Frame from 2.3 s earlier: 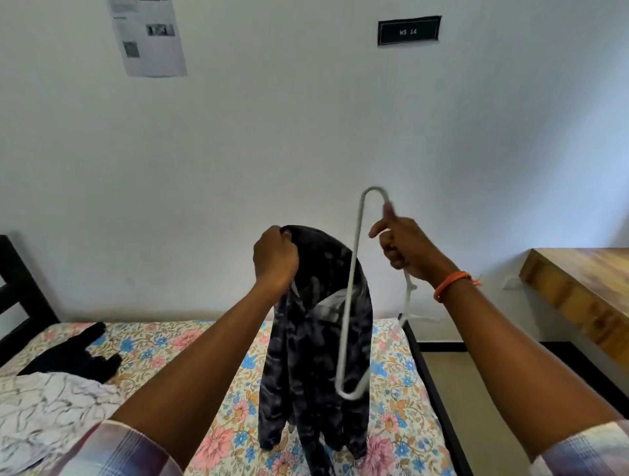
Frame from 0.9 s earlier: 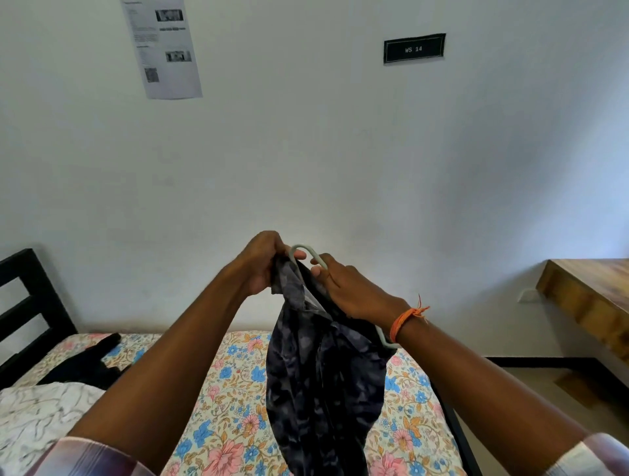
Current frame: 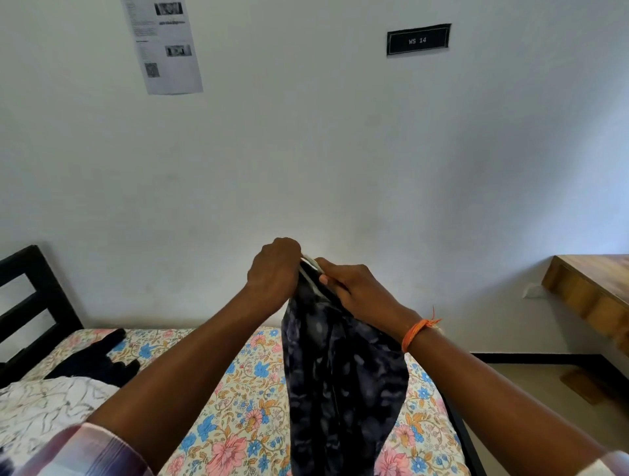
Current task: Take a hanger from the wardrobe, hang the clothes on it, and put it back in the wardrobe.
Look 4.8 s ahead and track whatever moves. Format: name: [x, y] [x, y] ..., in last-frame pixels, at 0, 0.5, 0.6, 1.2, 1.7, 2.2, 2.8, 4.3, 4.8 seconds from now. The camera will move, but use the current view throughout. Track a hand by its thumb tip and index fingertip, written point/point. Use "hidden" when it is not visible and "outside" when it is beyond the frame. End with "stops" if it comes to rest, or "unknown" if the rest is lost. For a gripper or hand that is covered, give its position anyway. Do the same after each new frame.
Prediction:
dark grey patterned shirt: [339, 378] [351, 393] [349, 396] [339, 377] [331, 378] [344, 389] [366, 389] [382, 358] [412, 365]
white plastic hanger: [314, 267] [414, 325] [412, 327] [360, 285] [361, 307] [365, 297] [381, 297] [393, 252] [420, 244]
left hand: [283, 270]/[288, 266] [295, 280]/[289, 289] [300, 272]/[293, 276] [303, 265]/[300, 261] [327, 246]/[321, 238] [334, 280]/[330, 275] [331, 275]/[335, 275] [362, 307]/[357, 322] [375, 340]/[369, 350]
right hand: [321, 275]/[308, 266] [326, 305]/[304, 281] [321, 303]/[301, 275] [365, 258]/[375, 233] [353, 286]/[371, 293] [349, 268]/[368, 270] [366, 258]/[378, 260] [388, 208]/[405, 217] [415, 190]/[432, 200]

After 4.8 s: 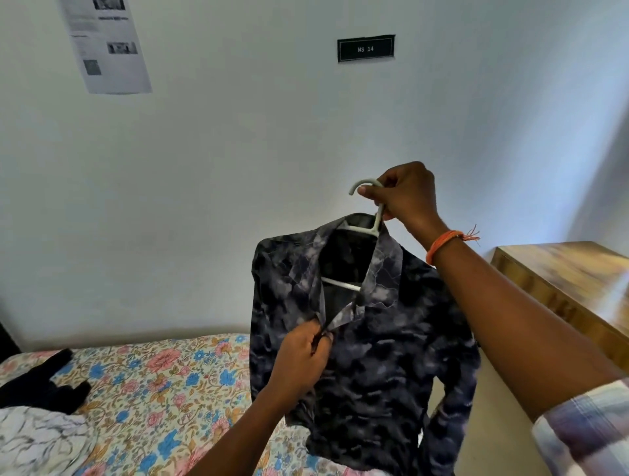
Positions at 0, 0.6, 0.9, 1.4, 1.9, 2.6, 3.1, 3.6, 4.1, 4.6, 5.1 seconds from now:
dark grey patterned shirt: [362, 353] [398, 381] [365, 426] hidden hidden hidden hidden hidden hidden hidden hidden
white plastic hanger: [366, 238] [394, 251] [440, 294] hidden hidden hidden hidden hidden hidden hidden hidden
left hand: [329, 333]/[324, 344] [367, 240]/[366, 220] [409, 274]/[415, 239] outside unknown
right hand: [359, 188]/[375, 197] [369, 203]/[392, 208] [428, 227]/[453, 239] unknown

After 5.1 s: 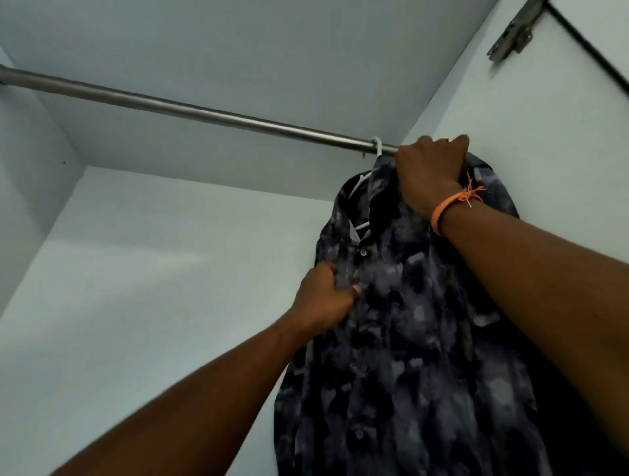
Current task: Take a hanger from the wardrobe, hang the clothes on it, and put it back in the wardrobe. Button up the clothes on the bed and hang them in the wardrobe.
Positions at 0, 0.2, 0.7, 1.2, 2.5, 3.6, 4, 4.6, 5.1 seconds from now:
dark grey patterned shirt: [408, 334] [434, 357] outside hidden hidden hidden hidden hidden hidden
left hand: [362, 285]/[350, 281] [361, 305]/[350, 292] outside unknown
right hand: [418, 167]/[415, 164] [407, 197]/[410, 173] outside unknown

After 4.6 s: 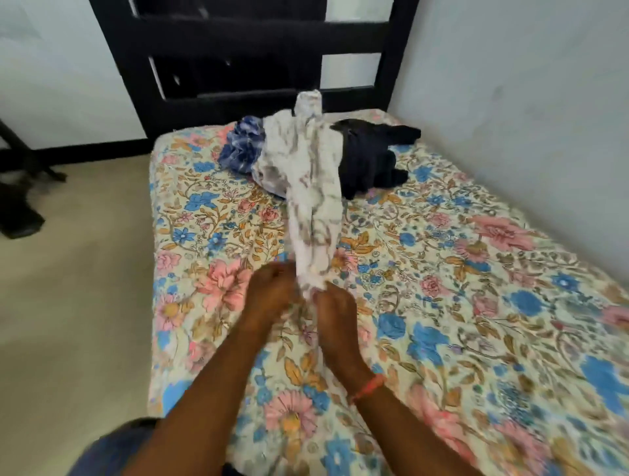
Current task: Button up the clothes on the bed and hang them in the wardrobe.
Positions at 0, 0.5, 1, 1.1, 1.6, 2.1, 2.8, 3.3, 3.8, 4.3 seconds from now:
white shirt with brown pattern: [310, 191] [323, 263] [325, 283] [325, 285] [332, 308] [344, 296] [310, 283] [320, 284] [312, 311] [316, 283]
left hand: [297, 258]/[301, 272] [391, 426]/[403, 411] [286, 300]/[292, 308] [295, 290]/[296, 310] [252, 331]/[245, 313] [305, 305]/[293, 270] [277, 294]/[274, 298] [231, 289]/[234, 297] [305, 319]/[270, 328] [260, 308]/[257, 322]
right hand: [313, 288]/[307, 306] [323, 293]/[350, 253] [315, 304]/[323, 316] [296, 333]/[303, 346] [328, 248]/[333, 214] [307, 180]/[314, 167] [323, 252]/[337, 246] [406, 173]/[376, 176] [362, 269]/[363, 266] [377, 143]/[378, 133]

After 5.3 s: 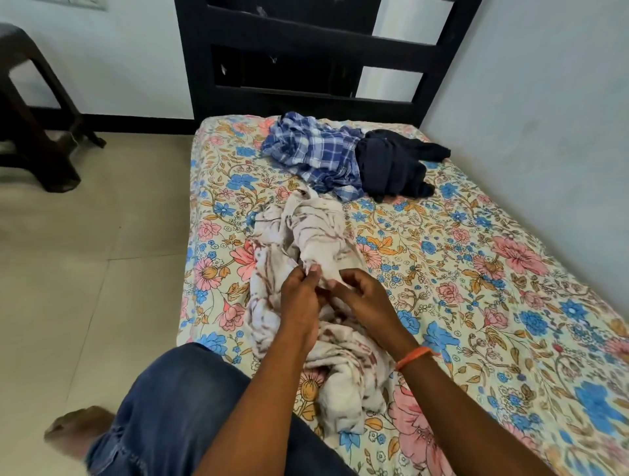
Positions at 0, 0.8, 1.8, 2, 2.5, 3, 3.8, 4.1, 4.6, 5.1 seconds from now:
white shirt with brown pattern: [314, 299] [343, 294] [335, 297] [345, 277] [342, 284] [346, 280] [329, 292] [327, 292] [331, 298] [333, 301]
left hand: [317, 267]/[327, 264] [309, 309]/[312, 292] [290, 310]/[297, 302] [289, 308]/[294, 299] [309, 311]/[299, 305] [262, 298]/[274, 286] [302, 281]/[303, 276] [295, 284]/[311, 273] [304, 286]/[323, 283] [317, 290]/[317, 288]
right hand: [328, 282]/[334, 280] [417, 229]/[420, 243] [360, 214]/[364, 224] [392, 142]/[374, 157] [415, 257]/[423, 265] [456, 217]/[447, 223] [358, 265]/[354, 260] [363, 315]/[360, 293] [373, 276]/[359, 287] [401, 220]/[390, 223]

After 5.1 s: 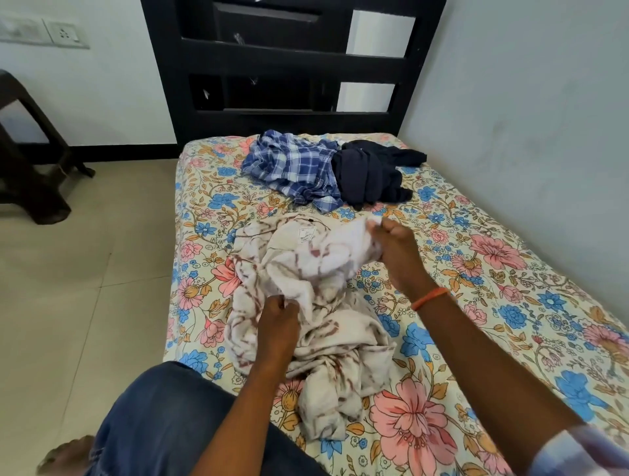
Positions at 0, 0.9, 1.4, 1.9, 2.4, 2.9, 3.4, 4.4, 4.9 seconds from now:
white shirt with brown pattern: [310, 309] [323, 324] [333, 316] [351, 280] [322, 310] [308, 311] [303, 287] [300, 286] [295, 294]
left hand: [293, 300]/[294, 298] [323, 266]/[325, 272] [341, 219]/[348, 219] [314, 137]/[323, 130] [295, 322]/[274, 337] [255, 291]/[255, 300] [237, 260]/[218, 241] [289, 337]/[299, 308] [248, 359]/[249, 344]
right hand: [369, 226]/[359, 230] [342, 307]/[354, 274] [369, 267]/[383, 257] [429, 238]/[440, 235] [344, 309]/[363, 264] [332, 291]/[343, 293] [317, 293]/[316, 284] [320, 332]/[316, 324] [308, 327]/[310, 334]

